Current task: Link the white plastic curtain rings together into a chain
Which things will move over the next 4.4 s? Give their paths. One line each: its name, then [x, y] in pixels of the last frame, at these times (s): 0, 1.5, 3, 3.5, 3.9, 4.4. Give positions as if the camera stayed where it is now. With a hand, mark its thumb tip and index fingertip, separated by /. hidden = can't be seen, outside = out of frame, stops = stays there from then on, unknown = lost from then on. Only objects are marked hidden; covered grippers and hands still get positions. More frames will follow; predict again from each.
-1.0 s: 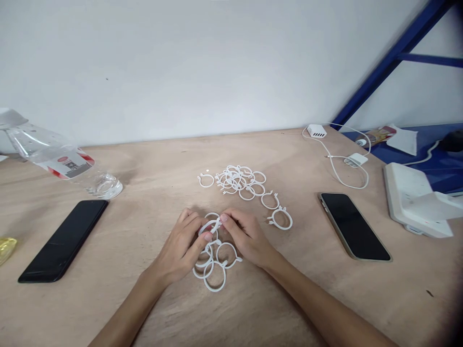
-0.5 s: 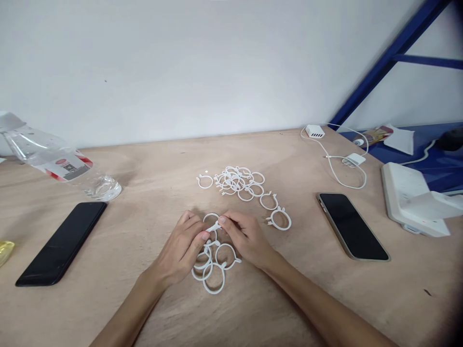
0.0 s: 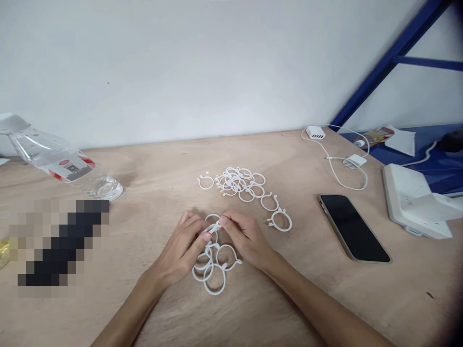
white plastic curtain ring: hidden [216, 232] [205, 232] [202, 232] [205, 231] hidden
white plastic curtain ring: hidden hidden [247, 220] [247, 220] [247, 218] [223, 218]
left hand: [212, 231]/[213, 238] [216, 249]/[216, 239] [210, 236]/[200, 243] [206, 237]/[195, 244] [211, 233]/[207, 233] [213, 235]/[215, 220]
right hand: [223, 216]/[223, 230] [216, 221]/[221, 214] [217, 219]/[204, 223] [213, 223]/[209, 234] [243, 212]/[236, 204] [227, 213]/[227, 213]

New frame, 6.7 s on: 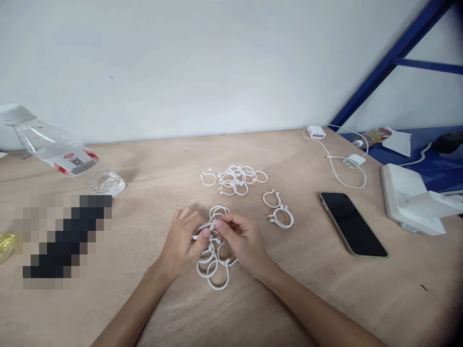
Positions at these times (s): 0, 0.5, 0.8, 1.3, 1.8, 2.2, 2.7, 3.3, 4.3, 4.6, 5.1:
white plastic curtain ring: [283, 217] [283, 217] [283, 217] [283, 217] [278, 215] [245, 213] [203, 221] [216, 226] [204, 235] [207, 234] hidden
white plastic curtain ring: [271, 200] [271, 200] [271, 200] [271, 200] [271, 200] [271, 200] [271, 200] [271, 200] [266, 199] [242, 199] [210, 219]
left hand: [211, 226]/[204, 238] [212, 230]/[202, 239] [213, 232]/[200, 241] [214, 230]/[200, 240] [211, 230]/[203, 239] [214, 232]/[216, 225] [204, 223]/[211, 226] [218, 239]/[214, 230] [212, 229]/[205, 242] [212, 228]/[218, 224] [212, 228]/[214, 220]
right hand: [215, 221]/[214, 228] [216, 220]/[215, 232] [216, 221]/[217, 234] [222, 224]/[221, 224] [273, 219]/[269, 215] [249, 207]/[244, 206] [224, 217]/[220, 215] [223, 213]/[220, 222] [265, 200]/[262, 196] [246, 205]/[237, 192] [217, 239]/[208, 235]

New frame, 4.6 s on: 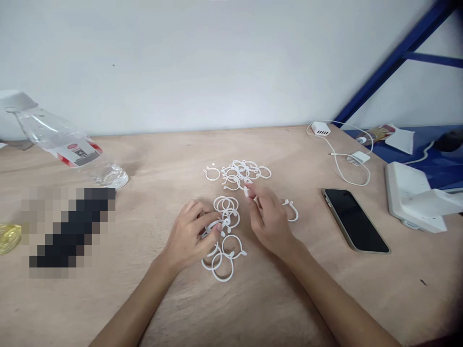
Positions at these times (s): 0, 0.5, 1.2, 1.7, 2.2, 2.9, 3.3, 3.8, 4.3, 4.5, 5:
white plastic curtain ring: [248, 193] [216, 212] [214, 214] [215, 213] [215, 215] [213, 218] hidden hidden hidden hidden hidden
white plastic curtain ring: [290, 212] [290, 212] [290, 212] [290, 212] [290, 212] [260, 208] [224, 220] [223, 212] stops
left hand: [217, 221]/[223, 217] [218, 221]/[219, 213] [218, 219]/[220, 208] [215, 213]/[221, 210] [216, 214]/[222, 213] [220, 219]/[222, 210] [225, 227]/[226, 210] [223, 222]/[225, 211] [219, 221]/[222, 210] [220, 222]/[222, 211] [222, 224]/[224, 213]
right hand: [251, 199]/[243, 186] [223, 232]/[214, 228] [229, 208]/[222, 211] [227, 207]/[225, 220] [238, 203]/[233, 211] [264, 203]/[255, 199] [229, 215]/[232, 213] [229, 210]/[233, 205] [230, 204]/[226, 210] [229, 205]/[224, 208] [227, 209]/[223, 209]

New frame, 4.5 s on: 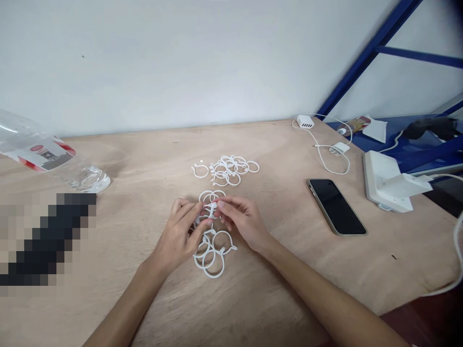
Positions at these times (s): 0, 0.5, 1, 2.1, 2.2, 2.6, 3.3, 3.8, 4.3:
white plastic curtain ring: hidden hidden hidden [198, 206] [203, 209] [208, 219] [208, 221] hidden hidden
white plastic curtain ring: hidden hidden hidden [220, 182] [220, 182] [220, 182] [219, 183] [218, 191] [211, 214]
left hand: [208, 219]/[211, 208] [211, 221]/[213, 210] [212, 219]/[213, 207] [204, 215]/[204, 206] [207, 218]/[207, 208] [213, 226]/[216, 214] [212, 228]/[214, 213] [205, 218]/[208, 205] [203, 218]/[206, 228]
right hand: [217, 202]/[212, 205] [215, 205]/[211, 206] [237, 190]/[232, 181] [217, 212]/[205, 207] [218, 208]/[207, 200] [214, 209]/[206, 206] [225, 185]/[218, 182] [228, 188]/[225, 193] [219, 197]/[219, 212]

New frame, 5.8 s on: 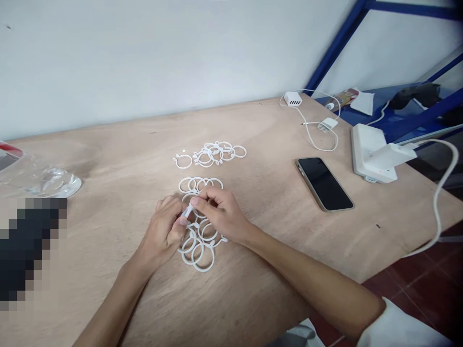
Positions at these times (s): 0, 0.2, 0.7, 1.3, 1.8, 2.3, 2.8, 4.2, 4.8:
white plastic curtain ring: [184, 161] [184, 161] [184, 161] [186, 166] [169, 195] [172, 193] [180, 198] [172, 204] [178, 209]
left hand: [189, 216]/[183, 226] [186, 216]/[183, 226] [182, 212]/[194, 211] [169, 204]/[187, 201] [159, 203]/[182, 204] [170, 200]/[183, 199] [175, 202]/[181, 208] [168, 204]/[176, 220] [176, 209]/[185, 223]
right hand: [191, 199]/[194, 212] [197, 192]/[194, 205] [203, 186]/[201, 199] [188, 171]/[186, 172] [169, 216]/[166, 222] [195, 190]/[189, 190] [191, 194]/[183, 199] [187, 198]/[177, 199] [182, 195]/[190, 211]

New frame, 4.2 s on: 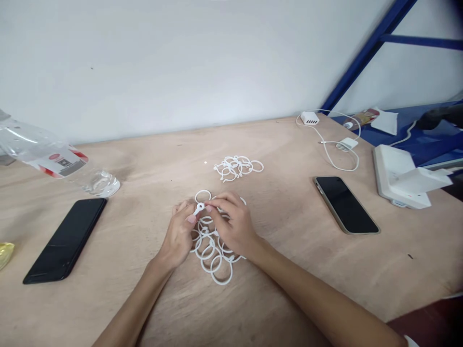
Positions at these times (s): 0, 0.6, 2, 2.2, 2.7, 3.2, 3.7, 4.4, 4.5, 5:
white plastic curtain ring: [198, 210] [202, 215] [202, 220] [201, 218] [204, 221] [208, 224] hidden hidden hidden hidden
white plastic curtain ring: hidden hidden hidden hidden hidden [223, 171] [209, 182] [210, 211] [209, 214] [203, 213]
left hand: [195, 210]/[199, 226] [201, 215]/[207, 229] [204, 226]/[207, 230] [200, 223]/[207, 229] [205, 225]/[210, 231] [215, 224]/[213, 222] [200, 207]/[204, 195] [208, 220]/[206, 235] [208, 221]/[207, 234] [205, 211]/[209, 217]
right hand: [211, 206]/[202, 206] [208, 203]/[214, 218] [205, 211]/[210, 217] [213, 201]/[212, 212] [204, 211]/[208, 223] [223, 175]/[223, 174] [214, 181]/[216, 188] [211, 197]/[208, 205] [210, 199]/[208, 204] [206, 203]/[206, 207]

